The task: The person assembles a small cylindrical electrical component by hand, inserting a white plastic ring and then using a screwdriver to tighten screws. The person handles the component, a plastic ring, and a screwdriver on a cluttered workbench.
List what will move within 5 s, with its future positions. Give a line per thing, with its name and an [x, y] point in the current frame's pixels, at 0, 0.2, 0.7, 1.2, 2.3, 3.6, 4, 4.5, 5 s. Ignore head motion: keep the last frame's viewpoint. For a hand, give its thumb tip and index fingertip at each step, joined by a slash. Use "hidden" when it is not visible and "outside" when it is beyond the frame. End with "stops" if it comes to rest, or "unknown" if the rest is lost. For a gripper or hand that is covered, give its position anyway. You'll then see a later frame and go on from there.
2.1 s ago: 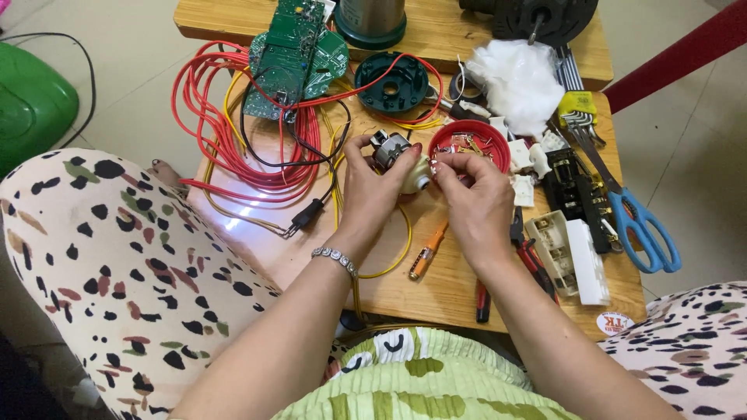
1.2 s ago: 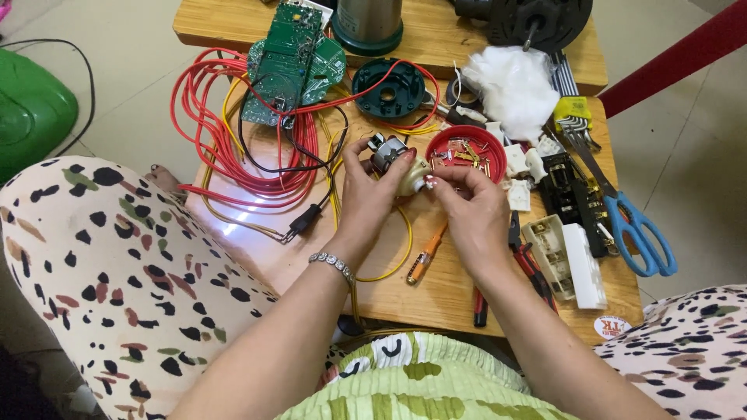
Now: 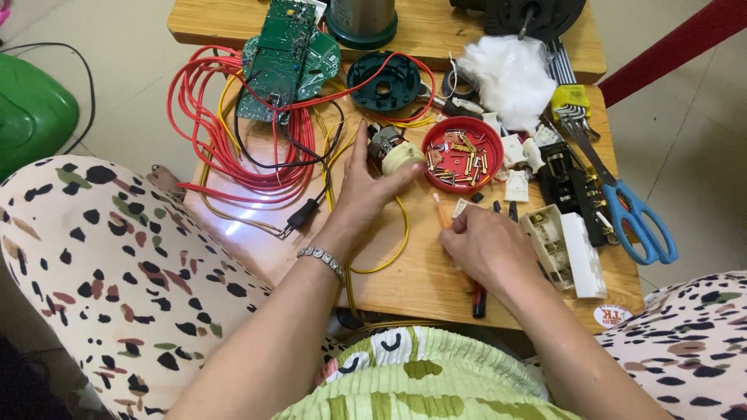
orange screwdriver: [446, 226] [454, 232] [442, 201] [437, 192] stops
right hand: [443, 235]/[459, 241] [452, 231]/[459, 234] [442, 213]/[445, 205] [438, 202]/[441, 194] [438, 193]/[442, 190] [453, 186]/[443, 191] [440, 195]/[439, 193] [437, 201]/[441, 188] [435, 199]/[439, 187]

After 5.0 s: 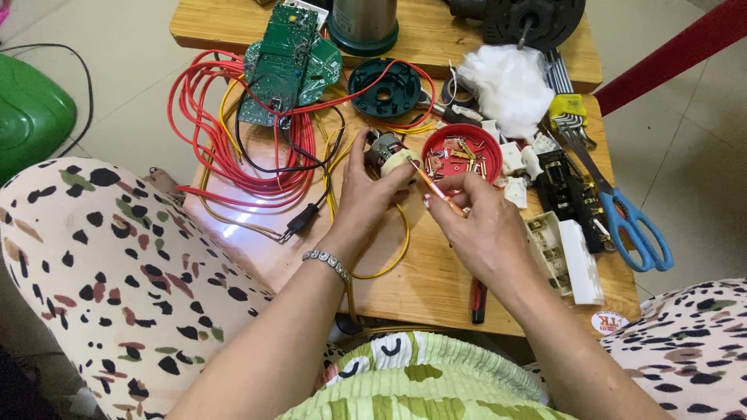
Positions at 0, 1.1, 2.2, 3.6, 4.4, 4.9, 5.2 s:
orange screwdriver: [442, 196] [441, 196] [438, 196] [430, 197] hidden hidden [452, 228]
left hand: [420, 165]/[366, 131] [427, 172]/[372, 127] [425, 176]/[370, 130] [416, 159]/[367, 136] [441, 173]/[381, 122] [426, 178]/[385, 132] [426, 172]/[381, 130]
right hand: [437, 205]/[440, 193] [435, 199]/[429, 197] [430, 200]/[430, 196] [438, 205]/[439, 193] [416, 210]/[433, 167] [428, 213]/[425, 156] [463, 183]/[457, 170]

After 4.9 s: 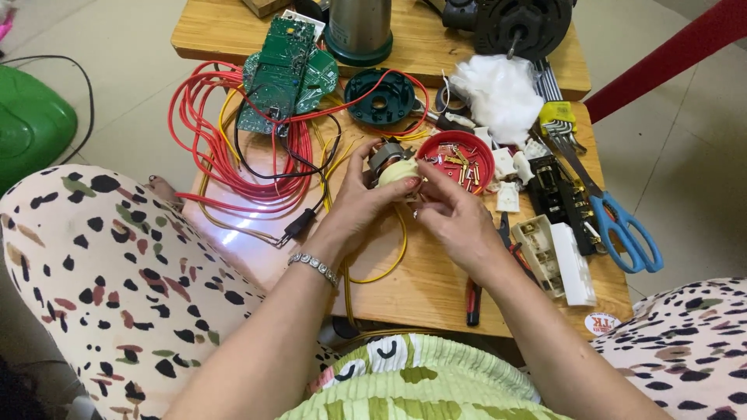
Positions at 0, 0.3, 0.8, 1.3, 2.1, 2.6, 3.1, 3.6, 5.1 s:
right hand: [422, 216]/[419, 160] [457, 186]/[450, 174] [443, 175]/[435, 170] [444, 173]/[442, 172] [425, 171]/[428, 175] [425, 172]/[425, 177] [433, 168]/[426, 176] [429, 172]/[427, 175] [425, 174]/[429, 173]

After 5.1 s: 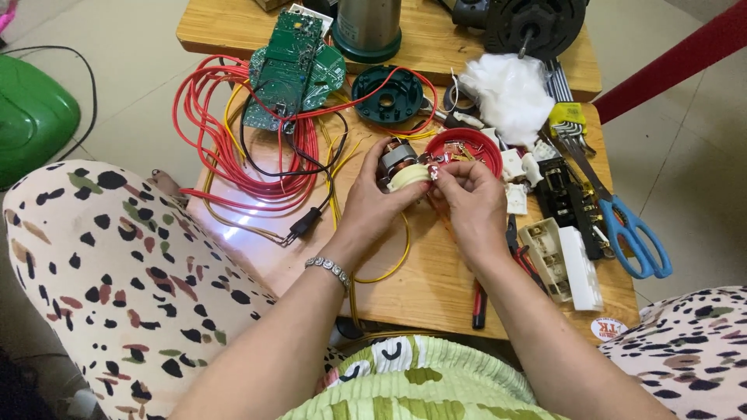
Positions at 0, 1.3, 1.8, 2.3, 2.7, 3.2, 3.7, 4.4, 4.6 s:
left hand: [437, 188]/[395, 136] [431, 182]/[387, 134] [430, 185]/[388, 136] [432, 185]/[388, 136] [426, 176]/[385, 136] [432, 177]/[390, 150] [436, 180]/[393, 152] [437, 187]/[397, 153] [436, 186]/[396, 151]
right hand: [434, 174]/[439, 174] [434, 182]/[439, 168] [435, 178]/[442, 166] [434, 178]/[440, 171] [437, 179]/[442, 173] [440, 181]/[449, 155] [440, 176]/[448, 164] stops

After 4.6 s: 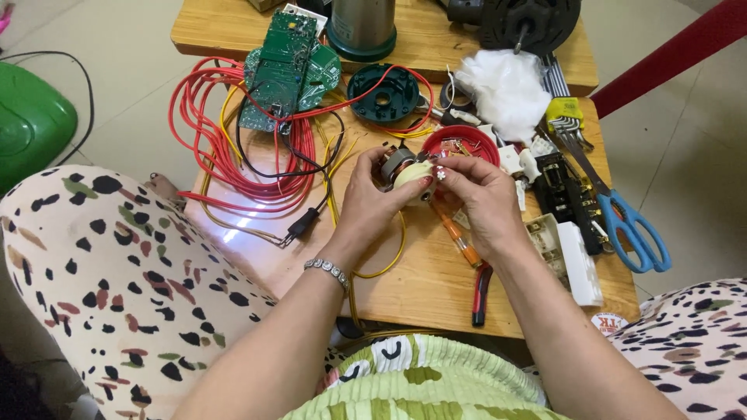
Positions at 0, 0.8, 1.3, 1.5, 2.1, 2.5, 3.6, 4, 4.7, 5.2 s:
small electric motor with cream plastic cap: [406, 170] [405, 170] [405, 171] [408, 170] [409, 172] [410, 172] [409, 174] [407, 169] [404, 166] [393, 160]
orange screwdriver: [454, 231] [454, 231] [454, 231] [454, 231] [454, 231] [454, 231] [454, 231] [454, 231] [454, 231] [442, 217]
left hand: [430, 185]/[389, 151] [429, 183]/[389, 151] [429, 183]/[389, 151] [432, 186]/[394, 148] [434, 191]/[397, 146] [434, 192]/[398, 144] [431, 198]/[397, 145] [426, 190]/[391, 143] [428, 184]/[387, 145] [419, 174]/[374, 136]
right hand: [435, 173]/[439, 161] [440, 179]/[444, 166] [438, 183]/[454, 145] [442, 184]/[455, 149] [448, 188]/[456, 153] [450, 188]/[454, 154] [437, 191]/[437, 172] [434, 184]/[434, 164] [430, 178]/[432, 156] [433, 230]/[444, 215]

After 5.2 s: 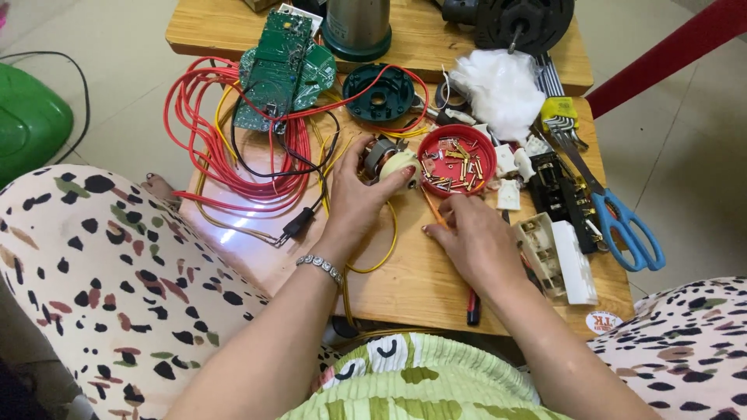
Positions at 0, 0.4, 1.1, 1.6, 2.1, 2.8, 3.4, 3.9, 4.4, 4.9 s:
orange screwdriver: [439, 217] [456, 206] [451, 208] [450, 205] stops
left hand: [415, 174]/[371, 137] [416, 182]/[374, 128] [418, 182]/[377, 128] [420, 182]/[379, 128] [421, 182]/[380, 129] [421, 185]/[380, 131] [421, 184]/[381, 129] [420, 183]/[381, 130] [421, 187]/[382, 134] [421, 185]/[419, 154]
right hand: [430, 231]/[441, 215] [455, 222]/[455, 206] [454, 219]/[448, 209] [456, 216]/[446, 208] [466, 210]/[449, 205] [458, 214]/[453, 206] [452, 217]/[454, 204] [455, 211]/[453, 204] [463, 197]/[450, 217] [454, 212]/[449, 203]

